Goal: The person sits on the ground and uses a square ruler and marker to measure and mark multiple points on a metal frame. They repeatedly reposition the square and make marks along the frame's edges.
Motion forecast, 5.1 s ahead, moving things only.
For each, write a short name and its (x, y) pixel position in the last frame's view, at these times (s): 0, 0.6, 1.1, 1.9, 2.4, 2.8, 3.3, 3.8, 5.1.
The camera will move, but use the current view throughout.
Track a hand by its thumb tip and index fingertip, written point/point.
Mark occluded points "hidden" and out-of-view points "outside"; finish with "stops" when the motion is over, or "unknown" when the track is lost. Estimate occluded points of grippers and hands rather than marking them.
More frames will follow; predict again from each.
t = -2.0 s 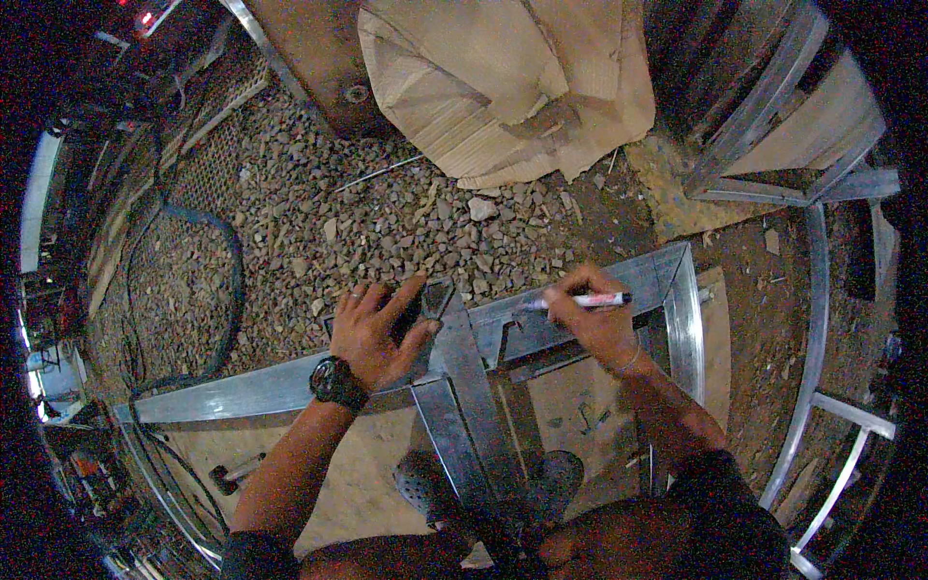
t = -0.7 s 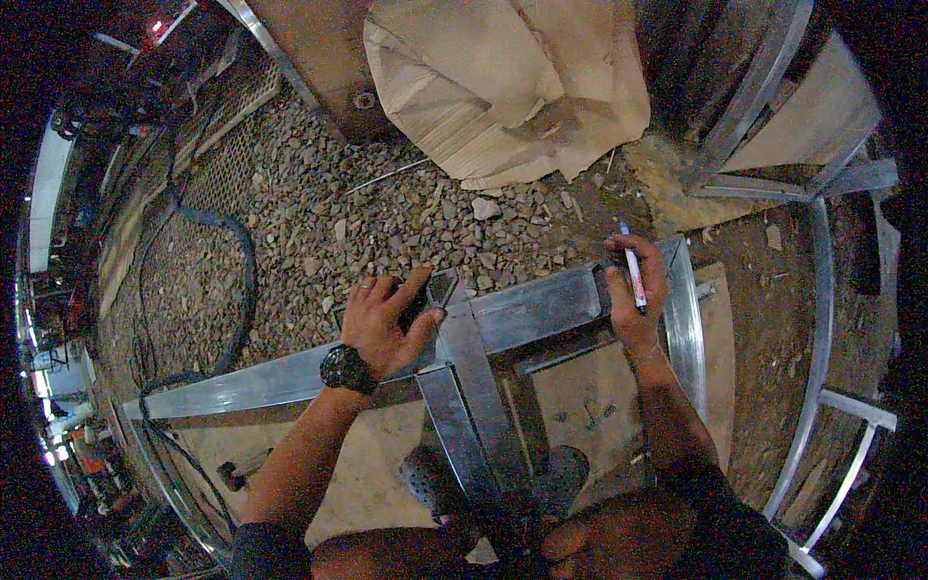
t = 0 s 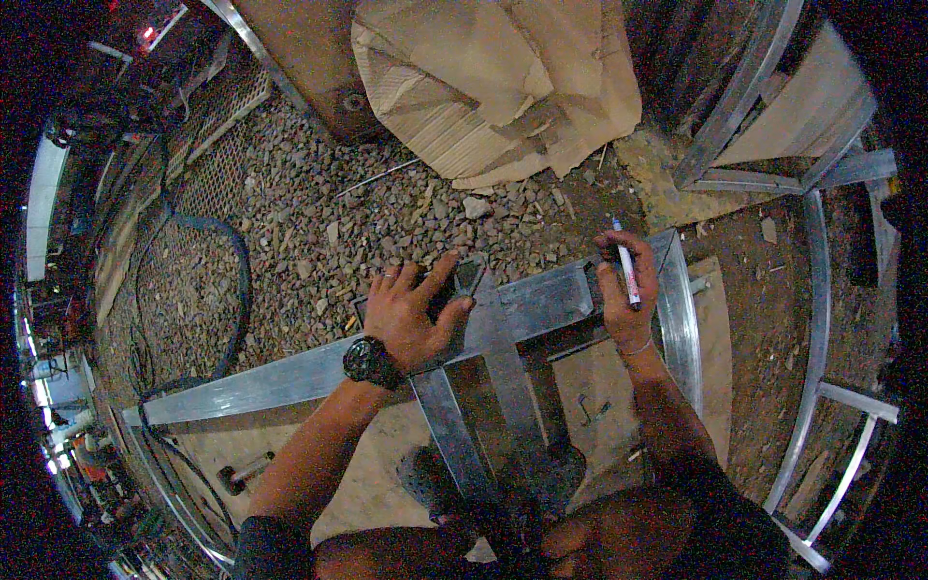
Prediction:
white marker pen: (626, 267) (627, 271) (619, 278) (566, 309) (583, 303) (560, 316) (553, 319) (552, 320) (603, 269)
small metal spacer piece: (606, 284) (605, 289) (600, 290) (550, 314) (552, 316) (546, 319) (545, 319) (545, 319) (553, 316)
right hand: (603, 265)/(610, 236) (605, 270)/(613, 240) (598, 286)/(598, 252) (547, 306)/(546, 289) (553, 324)/(563, 281) (526, 350)/(547, 295) (526, 347)/(539, 299) (526, 347)/(539, 299) (571, 264)/(576, 265)

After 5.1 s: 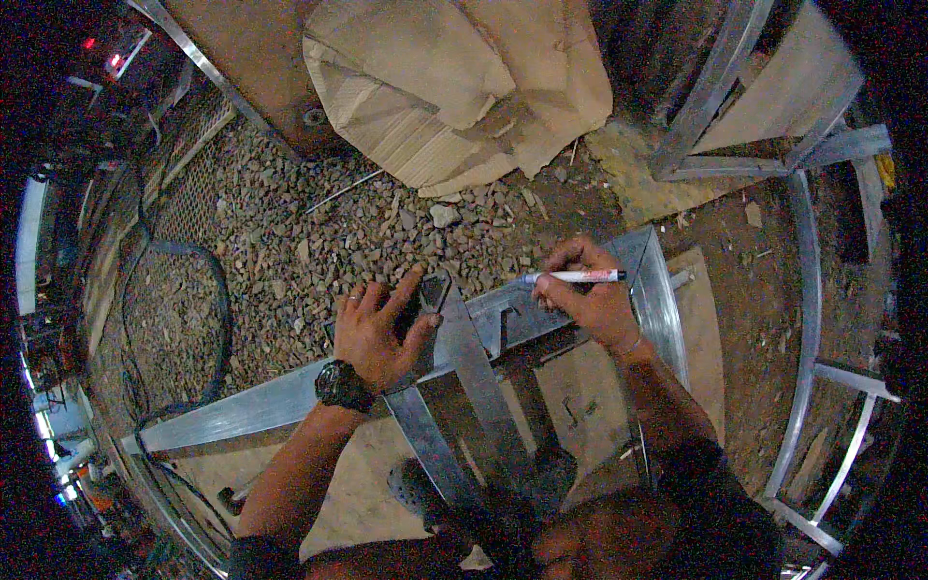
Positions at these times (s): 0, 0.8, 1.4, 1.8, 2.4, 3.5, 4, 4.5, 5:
white marker pen: (576, 277) (568, 304) (564, 306) (565, 304) (574, 271) (593, 289) (594, 290) (592, 289) (575, 301)
metal square ruler: (465, 352) (466, 356) (465, 357) (465, 359) (463, 353) (488, 346) (499, 337) stops
small metal spacer piece: (523, 328) (523, 328) (523, 328) (523, 328) (523, 328) (580, 303) (581, 302) (578, 303) (561, 315)
left hand: (433, 321)/(418, 268) (434, 330)/(418, 277) (433, 332)/(416, 277) (433, 331)/(416, 277) (429, 323)/(413, 272) (451, 314)/(434, 264) (465, 312)/(449, 260) stops
right hand: (540, 274)/(546, 275) (529, 294)/(555, 311) (525, 296)/(552, 314) (532, 296)/(547, 306) (551, 263)/(533, 246) (571, 289)/(576, 266) (570, 290)/(576, 268) (569, 291)/(575, 266) (552, 307)/(556, 282)

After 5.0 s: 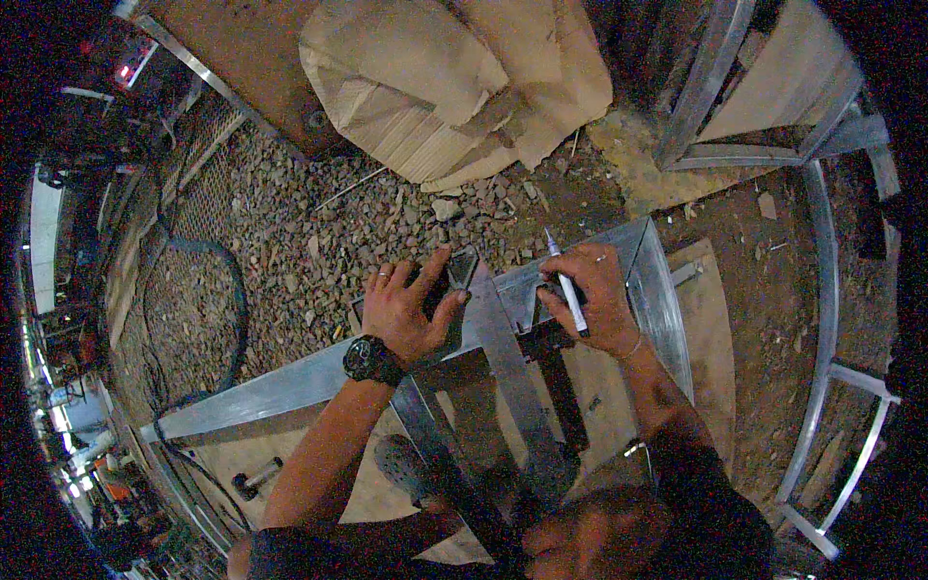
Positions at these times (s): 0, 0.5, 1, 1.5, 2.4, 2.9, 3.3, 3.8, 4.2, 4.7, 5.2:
white marker pen: (568, 289) (561, 289) (537, 323) (539, 319) (541, 302) (577, 278) (591, 244) (595, 285) (589, 285) (589, 282) (575, 288)
small metal spacer piece: (552, 302) (546, 305) (534, 311) (534, 310) (543, 311) (547, 302) stops
right hand: (547, 294)/(548, 269) (542, 301)/(544, 265) (525, 346)/(519, 318) (524, 346)/(515, 311) (526, 344)/(518, 293) (546, 318)/(552, 257) (553, 248)/(560, 243) (554, 282)/(574, 287) (549, 281)/(572, 288) (547, 280)/(570, 287) (545, 304)/(545, 275)

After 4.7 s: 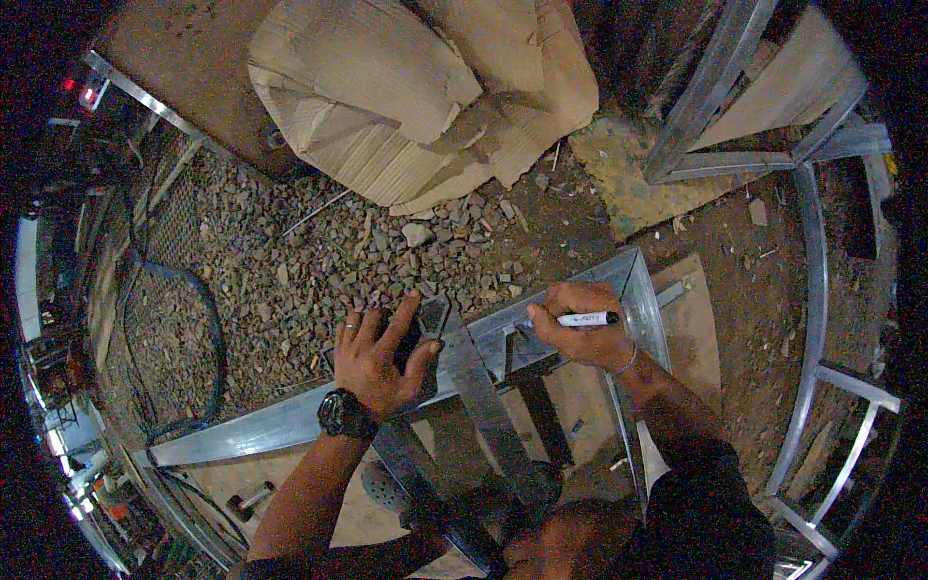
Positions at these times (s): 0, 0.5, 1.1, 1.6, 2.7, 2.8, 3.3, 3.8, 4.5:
white marker pen: (571, 319) (557, 327) (637, 302) (625, 316) (578, 326) (578, 327) (554, 375) (548, 372) (555, 378)
metal square ruler: (467, 371) (466, 367) (499, 351) (502, 352) stops
small metal spacer piece: (526, 349) (529, 350) (616, 311) (607, 320) (566, 336) stops
left hand: (433, 345)/(416, 293) (429, 342)/(412, 290) (465, 322)/(445, 271) stops
right hand: (526, 318)/(552, 324) (524, 344)/(524, 315) (608, 289)/(620, 276) (594, 299)/(603, 286) (554, 317)/(559, 303) (556, 318)/(561, 305) (543, 371)/(529, 362) (546, 371)/(527, 357) (541, 380)/(536, 365)

